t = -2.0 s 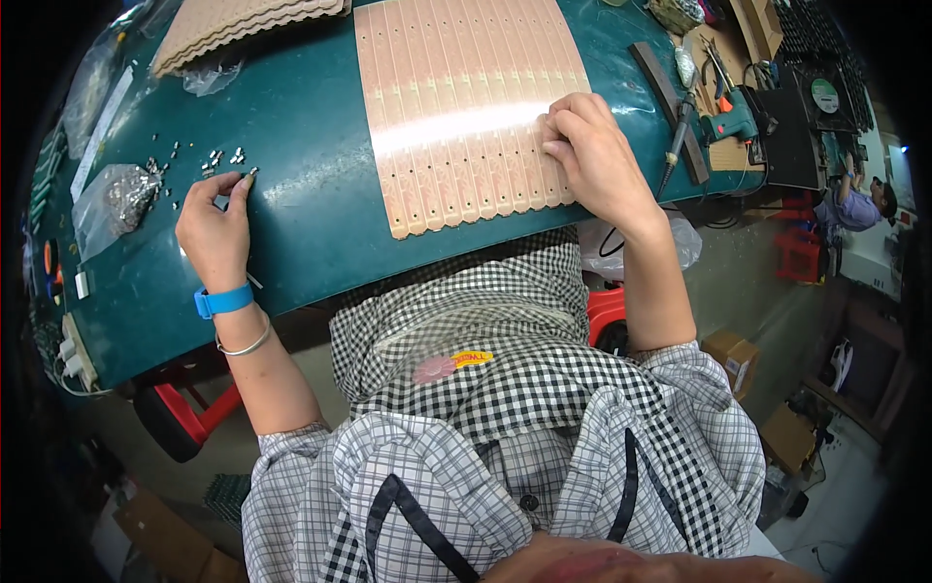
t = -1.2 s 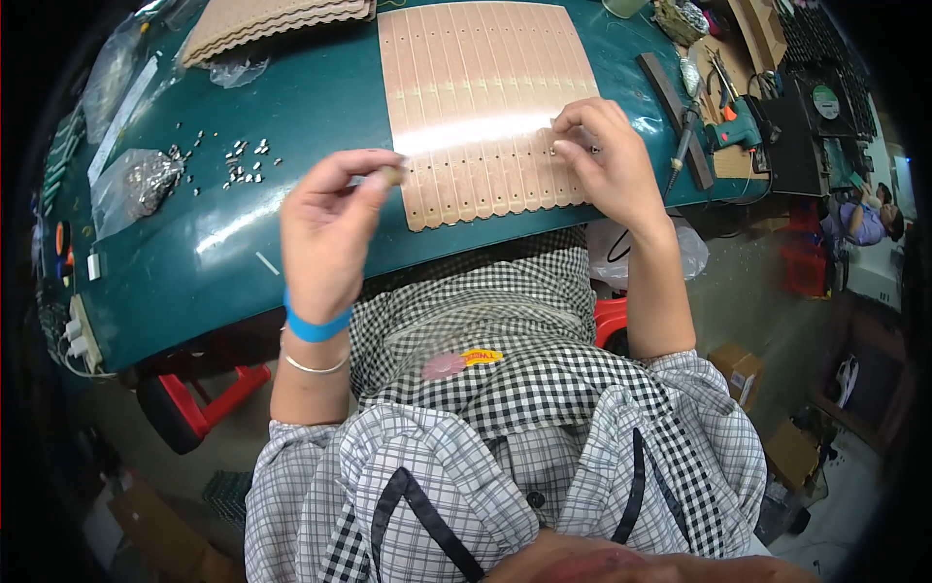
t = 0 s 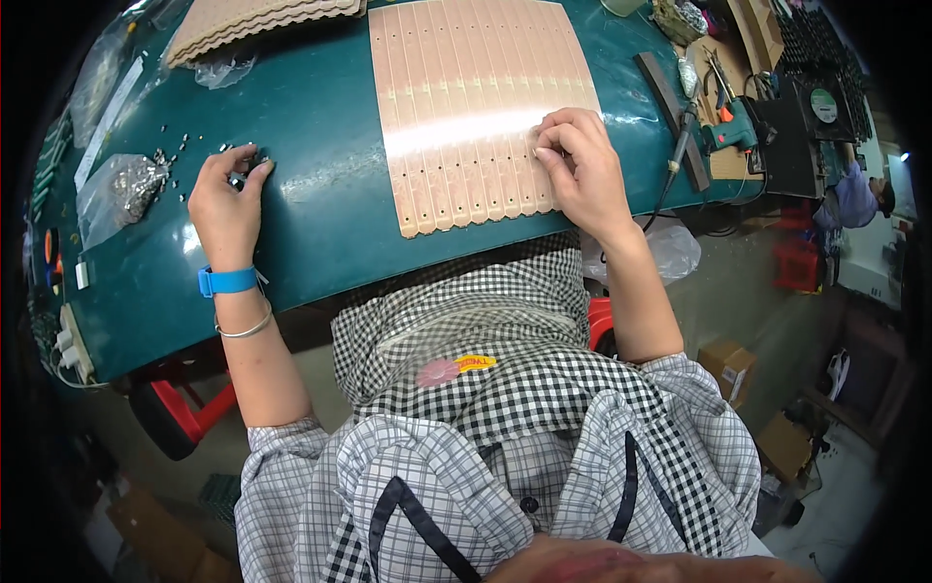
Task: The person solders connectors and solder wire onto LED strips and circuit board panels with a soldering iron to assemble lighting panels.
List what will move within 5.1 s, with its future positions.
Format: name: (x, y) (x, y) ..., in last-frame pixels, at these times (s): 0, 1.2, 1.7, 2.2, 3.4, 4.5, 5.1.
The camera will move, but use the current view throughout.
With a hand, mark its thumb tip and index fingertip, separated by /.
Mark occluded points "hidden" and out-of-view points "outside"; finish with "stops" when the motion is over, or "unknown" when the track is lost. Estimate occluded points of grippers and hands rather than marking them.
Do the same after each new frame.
small silver connector: hidden (465, 202) (530, 149) (524, 148) hidden hidden hidden
small silver connector: hidden hidden hidden hidden hidden (418, 184) (506, 149)
left hand: (263, 162)/(254, 155) (455, 196)/(463, 198) (242, 169)/(232, 163) (267, 172)/(257, 172) (307, 175)/(305, 157) (406, 192)/(408, 180) (306, 176)/(302, 163)
right hand: (544, 152)/(549, 146) (477, 216)/(486, 198) (540, 145)/(545, 136) (530, 151)/(537, 144) (525, 156)/(528, 145) (514, 155)/(521, 146) (514, 148)/(516, 141)

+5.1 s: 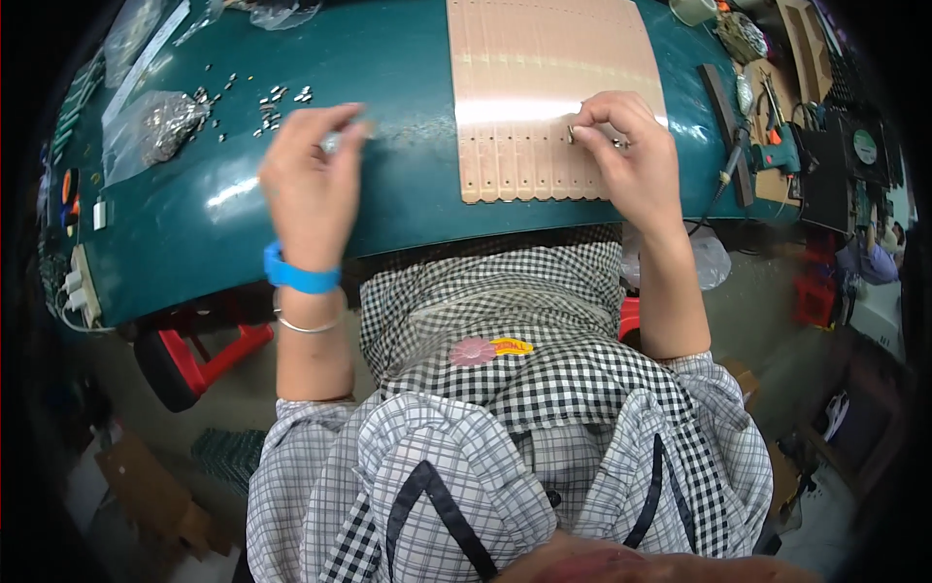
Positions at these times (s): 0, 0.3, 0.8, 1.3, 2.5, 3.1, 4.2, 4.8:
small silver connector: (328, 126) (330, 126) (345, 125) (459, 195) (557, 128) (550, 135) hidden hidden
small silver connector: hidden hidden hidden hidden hidden (320, 88) (515, 164) (552, 134)
left hand: (362, 129)/(359, 114) (322, 127)/(314, 119) (338, 128)/(330, 122) (445, 185)/(444, 168) (317, 87)/(306, 80) (325, 88)/(311, 80) (511, 174)/(502, 155) (321, 97)/(315, 74)
right hand: (580, 133)/(584, 126) (574, 135)/(579, 131) (562, 136)/(566, 131) (579, 131)/(576, 114) (567, 127)/(573, 124) (564, 136)/(569, 132) (531, 169)/(524, 152) (564, 135)/(568, 128)

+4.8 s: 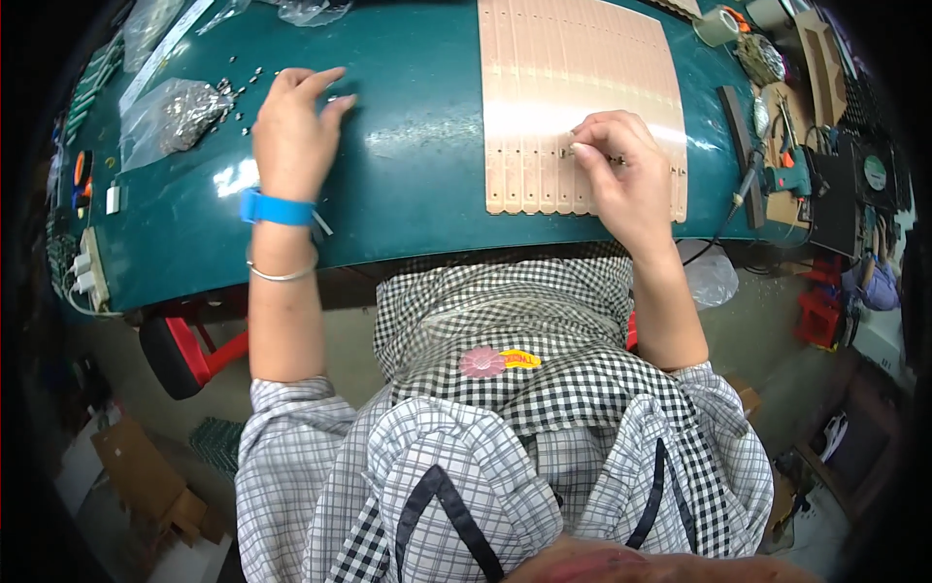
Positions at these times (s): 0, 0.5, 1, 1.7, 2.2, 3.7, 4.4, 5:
small silver connector: (571, 147) (554, 150) (544, 149) hidden hidden hidden hidden hidden
small silver connector: hidden hidden hidden (525, 182) (531, 215) (529, 153) hidden hidden
small silver connector: hidden hidden hidden (389, 149) (389, 149) (403, 149) (502, 164) (519, 147)
left hand: (345, 97)/(340, 74) (393, 145)/(384, 130) (400, 145)/(395, 133) (518, 178)/(521, 186) (528, 216)/(520, 217) (406, 148)/(399, 143) (466, 154)/(475, 146) (361, 133)/(356, 127)
right hand: (582, 148)/(586, 142) (567, 151)/(571, 149) (560, 151)/(562, 147) (527, 198)/(546, 187) (541, 238)/(551, 220) (543, 153)/(546, 152) (523, 166)/(526, 155) (535, 151)/(539, 145)

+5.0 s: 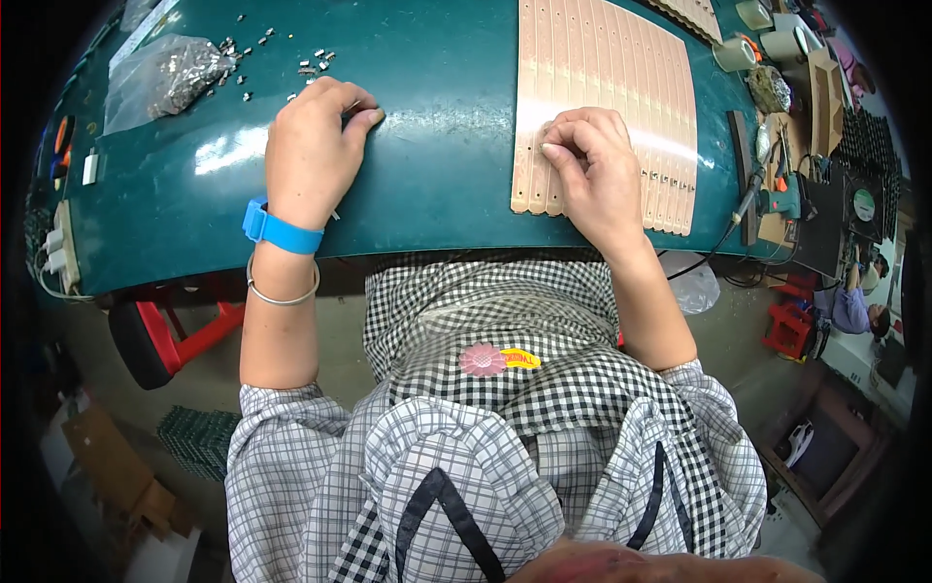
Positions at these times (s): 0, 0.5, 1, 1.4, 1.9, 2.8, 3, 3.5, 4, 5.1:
copper and white circuit board panel: (607, 109) (607, 109) (607, 109) (607, 109) (607, 109) (607, 109) (607, 109) (607, 109) (607, 109) (645, 128)
small silver connector: hidden hidden (459, 131) (524, 167) (533, 141) (527, 140) (529, 141) (521, 144) hidden hidden
left hand: (372, 110)/(366, 104) (368, 111)/(361, 108) (444, 129)/(455, 120) (517, 163)/(518, 159) (504, 189)/(500, 178) (516, 205)/(506, 198) (516, 204)/(505, 201) (515, 202)/(509, 201) (495, 189)/(518, 177) (451, 106)/(460, 74)
right hand: (552, 149)/(557, 144) (550, 146)/(556, 143) (550, 149)/(560, 143) (537, 182)/(548, 176) (544, 146)/(551, 141) (541, 140)/(544, 138) (543, 142)/(546, 139) (534, 144)/(537, 139) (717, 186)/(718, 175) (783, 245)/(772, 173)

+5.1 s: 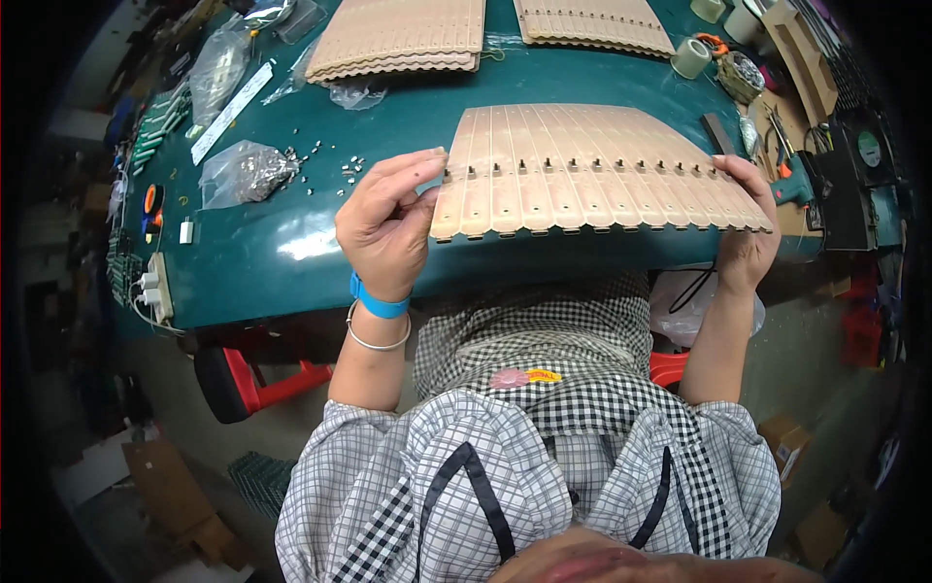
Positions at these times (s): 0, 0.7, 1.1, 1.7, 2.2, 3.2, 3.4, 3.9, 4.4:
copper and white circuit board panel: (582, 163) (587, 164) (596, 169) (603, 173) (602, 184) (584, 185) (580, 186) (612, 191) (602, 187)
left hand: (444, 185)/(438, 164) (445, 184)/(448, 172) (441, 194)/(439, 165) (461, 198)/(471, 176) (453, 207)/(452, 176) (465, 211)/(469, 184) (465, 212)/(472, 187) (457, 214)/(457, 181) (450, 214)/(442, 174)
right hand: (751, 217)/(733, 158) (756, 221)/(739, 175) (753, 215)/(737, 176) (756, 223)/(737, 179) (691, 245)/(719, 180) (698, 248)/(684, 200) (694, 249)/(678, 204) (712, 272)/(734, 175) (726, 242)/(725, 208)

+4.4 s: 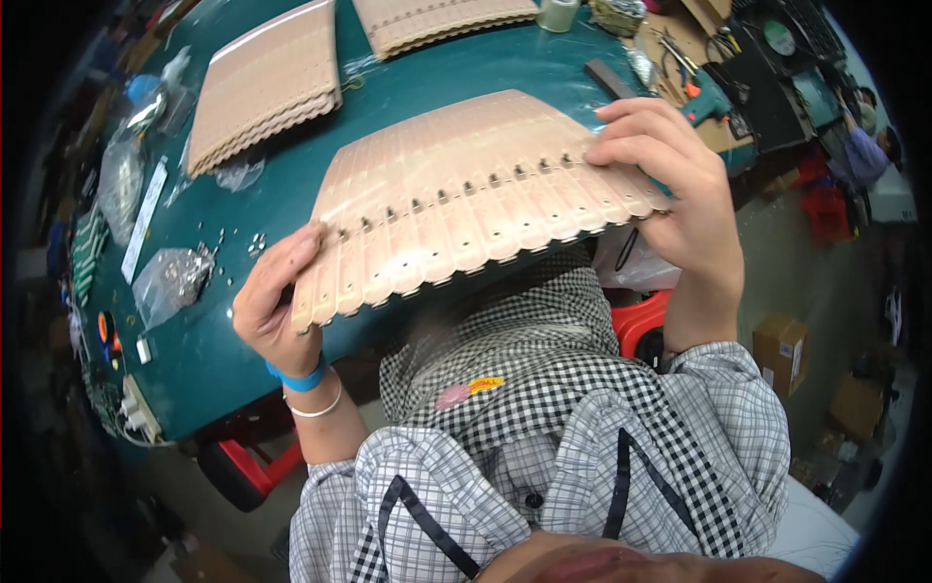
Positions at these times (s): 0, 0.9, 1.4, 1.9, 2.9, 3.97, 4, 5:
copper and white circuit board panel: (469, 187) (431, 208) (431, 193) (455, 137) (548, 137) (484, 151) (483, 150) (476, 163)
soldering iron: (626, 136) (626, 136) (626, 136) hidden hidden (619, 119) (617, 117) (556, 112)
flat dark metal bar: (609, 82) (609, 82) (609, 82) (609, 82) (609, 82) (609, 82) (609, 82) (508, 153)
left hand: (326, 276)/(310, 238) (342, 267)/(328, 256) (362, 264)/(351, 251) (351, 233)/(321, 221) (547, 291)/(554, 283) (413, 259)/(409, 262) (411, 259)/(407, 262) (318, 234)/(336, 241)
right hand: (626, 192)/(607, 158) (526, 254)/(467, 215) (505, 267)/(471, 225) (536, 165)/(520, 154) (660, 154)/(648, 153) (631, 140)/(616, 117) (629, 137)/(613, 115) (559, 155)/(556, 129)

